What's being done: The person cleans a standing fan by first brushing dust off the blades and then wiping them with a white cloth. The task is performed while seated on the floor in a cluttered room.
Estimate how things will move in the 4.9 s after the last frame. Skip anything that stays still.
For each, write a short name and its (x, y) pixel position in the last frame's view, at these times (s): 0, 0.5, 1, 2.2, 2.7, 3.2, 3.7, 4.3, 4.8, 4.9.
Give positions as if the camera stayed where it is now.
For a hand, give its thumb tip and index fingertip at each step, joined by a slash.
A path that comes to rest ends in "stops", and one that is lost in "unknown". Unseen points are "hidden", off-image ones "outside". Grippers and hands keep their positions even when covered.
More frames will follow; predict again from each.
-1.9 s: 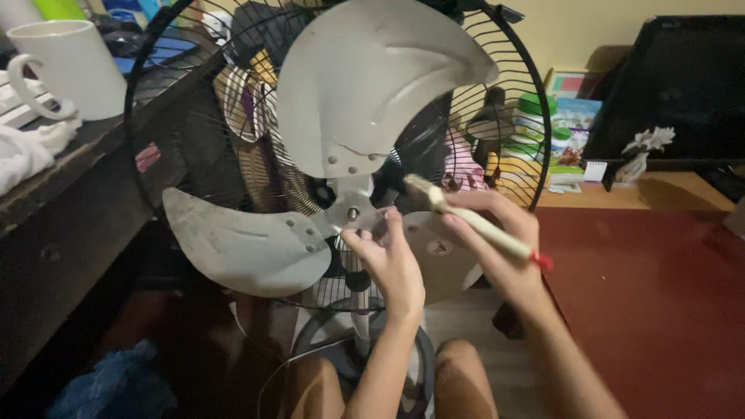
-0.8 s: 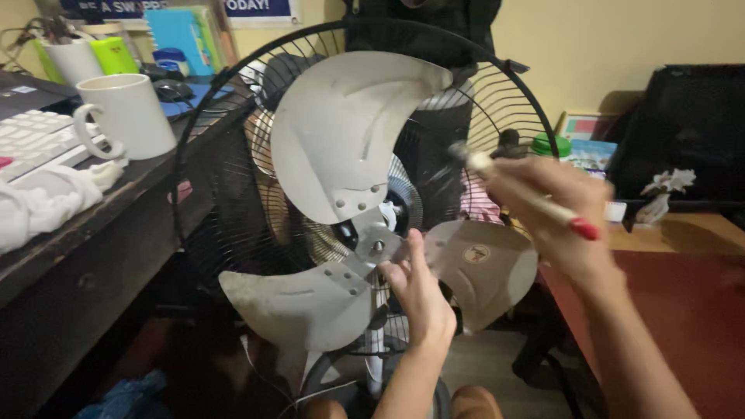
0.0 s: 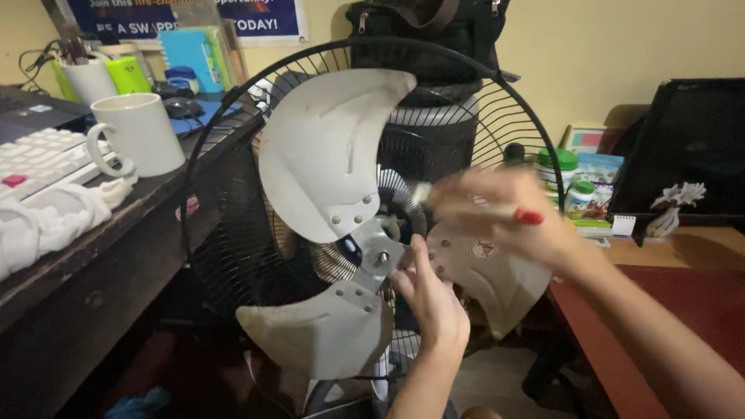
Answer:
paintbrush with cream handle and red tip: (460, 204) (475, 179) (517, 174) (557, 196) (546, 214) (406, 137) (421, 121) (403, 140) (354, 172) (330, 148)
left hand: (413, 245)/(411, 248) (424, 245)/(403, 256) (421, 241)/(416, 261) (432, 249)/(409, 240) (426, 241)/(414, 250) (404, 225)/(416, 212) (403, 223)/(450, 216) (377, 285)/(365, 280) (407, 281)/(405, 287) (407, 281)/(405, 288)
right hand: (455, 218)/(438, 199) (466, 186)/(457, 170) (496, 166)/(495, 149) (547, 203)/(559, 194) (532, 214)/(543, 207) (407, 159)/(403, 143) (417, 142)/(405, 132) (395, 156)/(382, 148) (349, 206)/(350, 195) (320, 189)/(320, 173)

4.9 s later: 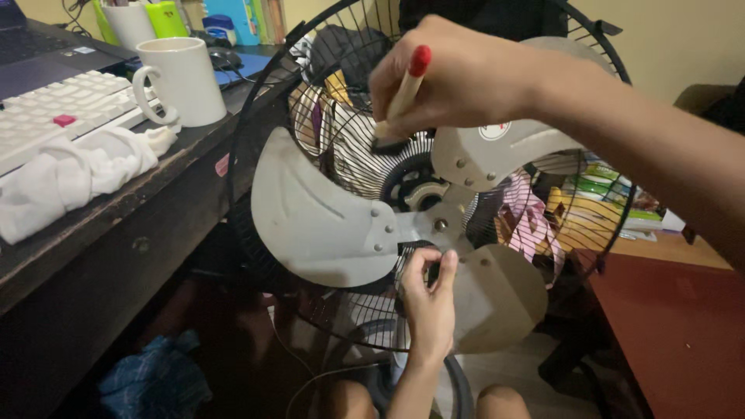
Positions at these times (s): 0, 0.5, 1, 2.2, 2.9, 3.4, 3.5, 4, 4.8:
paintbrush with cream handle and red tip: (399, 102) (380, 117) (401, 101) (564, 42) (524, 97) (538, 109) (608, 73) (702, 69) outside
standing fan with three metal blades: (441, 225) (440, 226) (439, 228) (438, 221) (436, 221) (440, 220) (439, 220) (436, 218) (454, 209)
left hand: (451, 256)/(447, 263) (455, 255)/(450, 262) (450, 257)/(441, 269) (425, 251)/(416, 259) (423, 251)/(416, 258) (427, 250)/(417, 254) (426, 251)/(416, 254) (425, 249)/(416, 252) (416, 247)/(392, 244)
right hand: (384, 146)/(384, 130) (378, 153)/(373, 132) (392, 127)/(386, 115) (528, 74)/(515, 53) (514, 121)/(494, 87) (536, 132)/(525, 94) (568, 82)/(566, 52) (668, 45)/(687, 33) outside

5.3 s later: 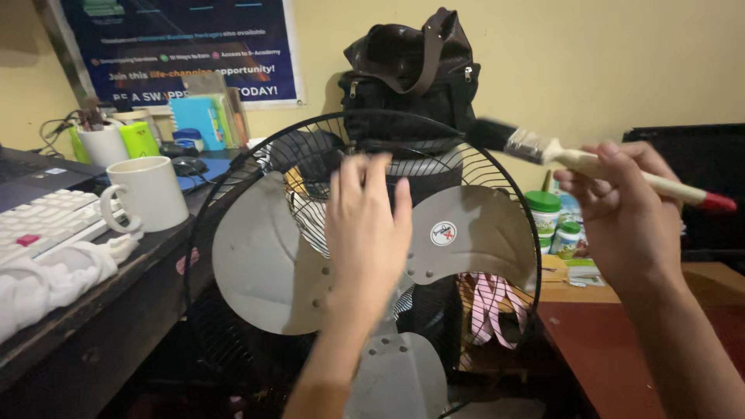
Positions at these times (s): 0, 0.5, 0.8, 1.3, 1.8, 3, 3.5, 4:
paintbrush with cream handle and red tip: (594, 166) (478, 173) (517, 206) (531, 194) (588, 224) (604, 277) (616, 298) (600, 296)
standing fan with three metal blades: (384, 283) (388, 279) (381, 285) (379, 284) (380, 282) (400, 294) (397, 289) (395, 288)
left hand: (407, 184)/(384, 159) (443, 240)/(405, 222) (444, 245)/(410, 230) (440, 250)/(396, 223) (407, 243)/(380, 243) (394, 133)/(412, 99) (324, 116)/(343, 104) (319, 115)/(341, 104)
right hand: (609, 146)/(603, 158) (466, 185)/(459, 161) (509, 217)/(513, 201) (521, 185)/(533, 186) (591, 221)/(592, 229) (603, 265)/(602, 266) (605, 266)/(606, 275) (596, 293)/(601, 296)

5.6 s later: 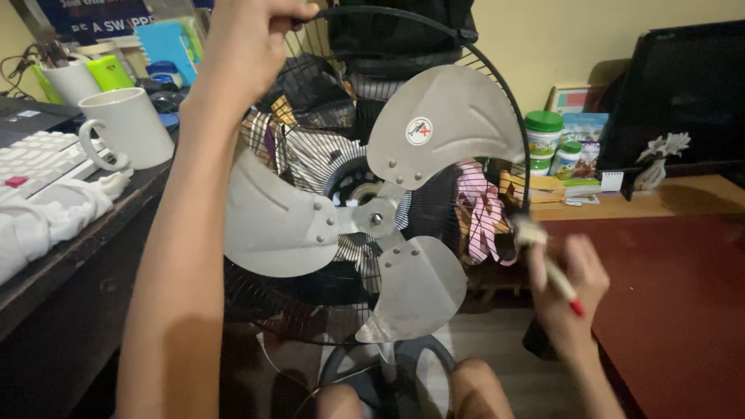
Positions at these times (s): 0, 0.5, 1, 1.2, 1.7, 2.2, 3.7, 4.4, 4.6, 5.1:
paintbrush with cream handle and red tip: (547, 263) (525, 316) (575, 271) (547, 164) (381, 91) (364, 77) (249, 236) (368, 108) (312, 143) (289, 139)
standing fan with three metal blades: (376, 218) (376, 218) (370, 221) (370, 220) (362, 212) (378, 205) (377, 210) (385, 207) stops
left hand: (280, 19)/(305, 6) (272, 34)/(275, 23) (259, 25)/(249, 3) (157, 64)/(140, 29) (116, 119)/(158, 113) (97, 117)/(174, 102) outside/(154, 95) (197, 198)/(193, 202) (202, 228)/(200, 232) (206, 252)/(206, 253)
right hand: (536, 239)/(548, 255) (526, 282)/(533, 299) (566, 266)/(561, 269) (531, 174)/(538, 168) (358, 90)/(372, 74) (345, 76)/(358, 57) (243, 236)/(219, 206) (345, 102)/(357, 98) (307, 133)/(312, 111) (297, 162)/(287, 138)

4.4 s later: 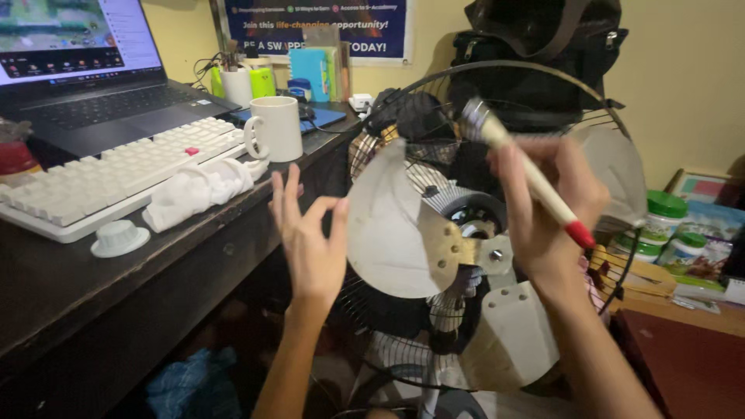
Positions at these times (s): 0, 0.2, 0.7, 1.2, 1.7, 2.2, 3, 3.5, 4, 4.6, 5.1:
paintbrush with cream handle and red tip: (521, 166) (456, 183) (436, 176) (447, 188) (419, 196) (389, 204) (404, 234) (354, 245) (394, 249) (451, 229) (476, 179)
standing fan with three metal blades: (496, 255) (493, 250) (491, 250) (494, 254) (479, 251) (481, 259) (489, 259) (484, 252) (488, 267) (477, 250) (485, 244)
left hand: (347, 204)/(340, 206) (341, 228)/(335, 231) (333, 249)/(331, 250) (336, 260)/(336, 264) (331, 267)/(331, 270) (330, 278)/(331, 279) (340, 302)/(341, 303) (346, 315)/(350, 317) (340, 304)/(342, 310) (324, 237)/(323, 237) (335, 194)/(331, 195)
right hand: (503, 158)/(511, 156) (454, 175)/(463, 158) (437, 196)/(435, 174) (426, 201)/(422, 178) (406, 211)/(391, 184) (396, 224)/(393, 206) (388, 245)/(371, 222) (388, 261)/(365, 244) (394, 259)/(374, 240) (439, 227)/(435, 207) (475, 197)/(478, 181)

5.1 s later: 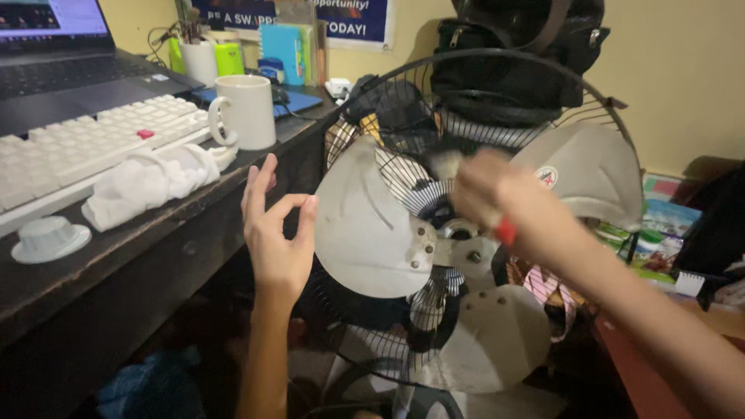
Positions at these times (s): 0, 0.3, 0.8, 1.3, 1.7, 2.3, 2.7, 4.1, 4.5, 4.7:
paintbrush with cream handle and red tip: (468, 190) (476, 193) (519, 157) (528, 163) (487, 134) (515, 138) (524, 172) (607, 162) (587, 211) (650, 177)
left hand: (316, 202)/(311, 203) (325, 186)/(320, 187) (333, 166)/(328, 167) (341, 158)/(335, 159) (332, 152)/(328, 152) (337, 150)/(334, 151) (371, 121)/(363, 125) (450, 85)/(440, 83) (455, 80)/(439, 81) (438, 68)/(427, 55)
right hand: (467, 209)/(471, 192) (468, 203)/(476, 190) (496, 189)/(508, 181) (498, 164)/(508, 155) (477, 161)/(485, 147) (495, 162)/(495, 149) (511, 160)/(521, 148) (568, 183)/(571, 178) (572, 190)/(582, 197) (622, 164)/(626, 169)

